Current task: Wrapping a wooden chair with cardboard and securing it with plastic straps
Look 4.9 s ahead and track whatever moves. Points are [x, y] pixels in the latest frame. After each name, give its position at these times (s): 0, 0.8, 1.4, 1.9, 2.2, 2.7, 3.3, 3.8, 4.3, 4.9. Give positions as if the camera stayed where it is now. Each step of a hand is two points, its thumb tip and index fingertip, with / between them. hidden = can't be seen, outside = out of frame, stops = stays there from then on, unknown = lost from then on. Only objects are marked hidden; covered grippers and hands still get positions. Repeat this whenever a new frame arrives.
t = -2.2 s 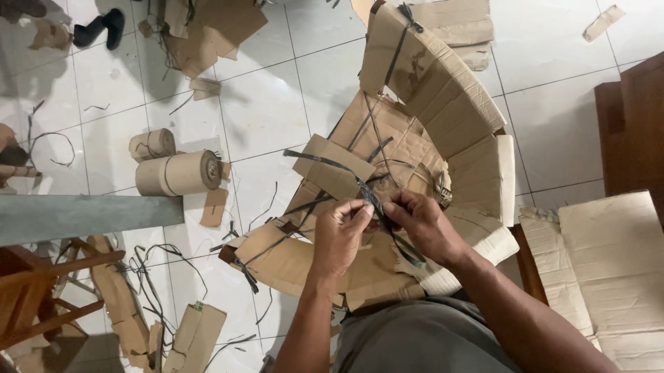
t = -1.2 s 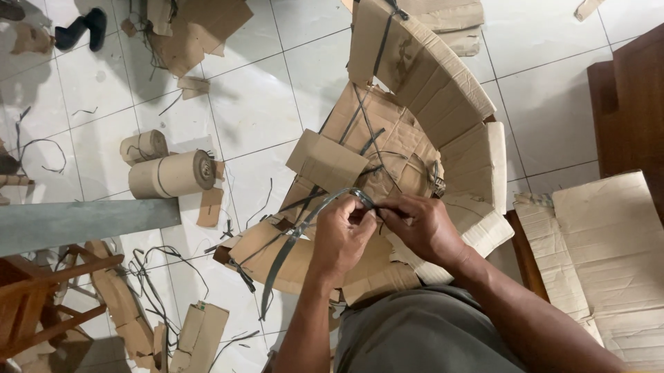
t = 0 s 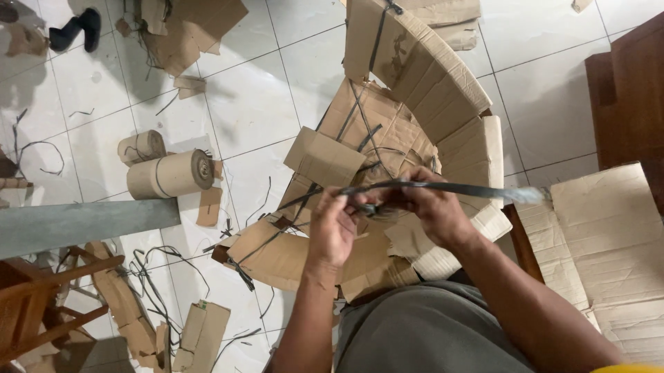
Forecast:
black plastic strap: [389, 185] [197, 260] [288, 218] [414, 208] [447, 252] [450, 253] [450, 247] [453, 257] [445, 262] [427, 282]
black plastic strap: hidden [480, 137] [379, 163] stops
left hand: [344, 197]/[350, 199] [119, 337]/[130, 327] [266, 206]/[272, 205] [387, 182]/[390, 189] [427, 228]/[423, 227] [418, 225]/[420, 234] [409, 215]/[424, 217] [424, 222]/[423, 227] [428, 219]/[429, 226] [456, 210]/[446, 230]
right hand: [392, 188]/[387, 184] [568, 82]/[579, 67] [396, 152]/[399, 118] [440, 232]/[436, 220] [468, 264]/[459, 242] [500, 288]/[499, 293] [515, 279]/[512, 300] [504, 291]/[499, 311] [500, 297]/[492, 311] [467, 271]/[459, 269]

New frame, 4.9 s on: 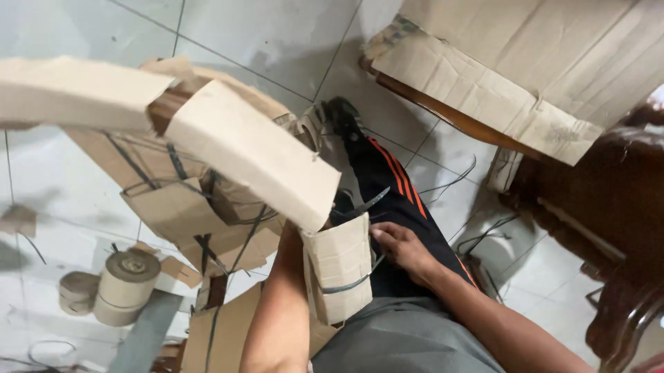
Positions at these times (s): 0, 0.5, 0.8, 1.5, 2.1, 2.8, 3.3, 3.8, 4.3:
black plastic strap: [344, 287] [339, 285] [345, 278] [356, 237] [349, 298] [347, 265] [336, 291] [332, 290] [344, 272]
folded pale cardboard piece: [340, 267] [340, 267] [340, 267] [318, 239] [299, 297] [287, 287] [275, 314] [279, 303] [282, 318]
left hand: [315, 168]/[332, 182] [329, 172]/[332, 173] [319, 209]/[317, 190] [347, 267]/[309, 247] [333, 291]/[322, 282] [343, 266]/[341, 263] [353, 298]/[343, 281] [351, 276]/[348, 271] [338, 284]/[341, 279]
right hand: [374, 234]/[368, 230] [359, 193]/[349, 204] [366, 190]/[359, 201] [369, 194]/[364, 208] [383, 238]/[385, 259] [359, 283]/[371, 290] [347, 305]/[360, 305] [321, 317]/[304, 302] [370, 240]/[370, 251]

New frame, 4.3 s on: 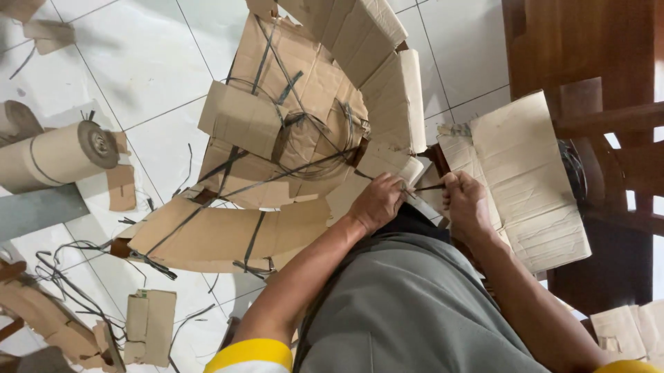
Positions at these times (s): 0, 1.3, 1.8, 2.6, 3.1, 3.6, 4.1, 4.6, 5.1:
black plastic strap: [413, 191] [403, 178] [400, 177] [387, 191] [393, 185] [392, 191] [395, 194] [401, 195] [396, 186]
left hand: [408, 192]/[406, 195] [411, 168]/[402, 179] [404, 159]/[398, 177] [380, 155]/[380, 149] [387, 195]/[384, 201] [368, 198]/[366, 205] [382, 168]/[381, 182] [388, 172]/[388, 186] [401, 192]/[398, 194]
right hand: [448, 176]/[440, 185] [402, 185]/[404, 187] [403, 192]/[403, 176] [397, 200]/[393, 203] [397, 194]/[396, 196] [414, 193]/[420, 201] [423, 173]/[415, 190] [430, 176]/[424, 193] [410, 170]/[399, 170]

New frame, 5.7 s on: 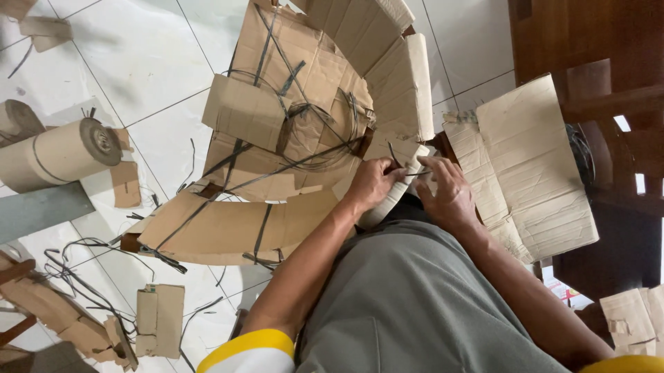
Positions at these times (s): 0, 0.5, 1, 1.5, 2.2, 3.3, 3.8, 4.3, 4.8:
folded pale cardboard piece: [384, 173] [384, 173] [384, 173] [384, 173] [384, 173] [380, 179] [377, 176] [370, 175] [370, 175]
left hand: [410, 173]/[403, 180] [396, 165]/[392, 155] [397, 182]/[398, 156] [396, 181]/[399, 170] [401, 186]/[394, 187] [354, 233]/[343, 209] [348, 236]/[347, 216] [333, 233]/[329, 220] [329, 224]/[320, 207]
right hand: [416, 184]/[418, 165] [403, 174]/[410, 175] [404, 175]/[404, 171] [406, 181]/[400, 180] [403, 179]/[403, 177] [368, 204]/[383, 202] [367, 198]/[385, 197] [350, 214]/[354, 227] [305, 153]/[296, 141]

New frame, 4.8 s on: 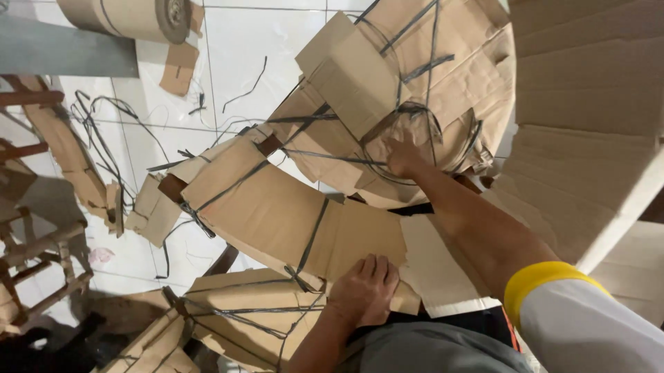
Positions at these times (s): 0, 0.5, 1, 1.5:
black plastic strap: [407, 116] [432, 69] [443, 266] [409, 252]
left hand: [389, 290]/[389, 265] [389, 290]/[389, 268] [387, 310]/[386, 273] [410, 289]/[406, 265]
right hand: [388, 163]/[385, 141] [468, 102]/[461, 97] [463, 324]/[470, 303] [405, 345]/[405, 331]

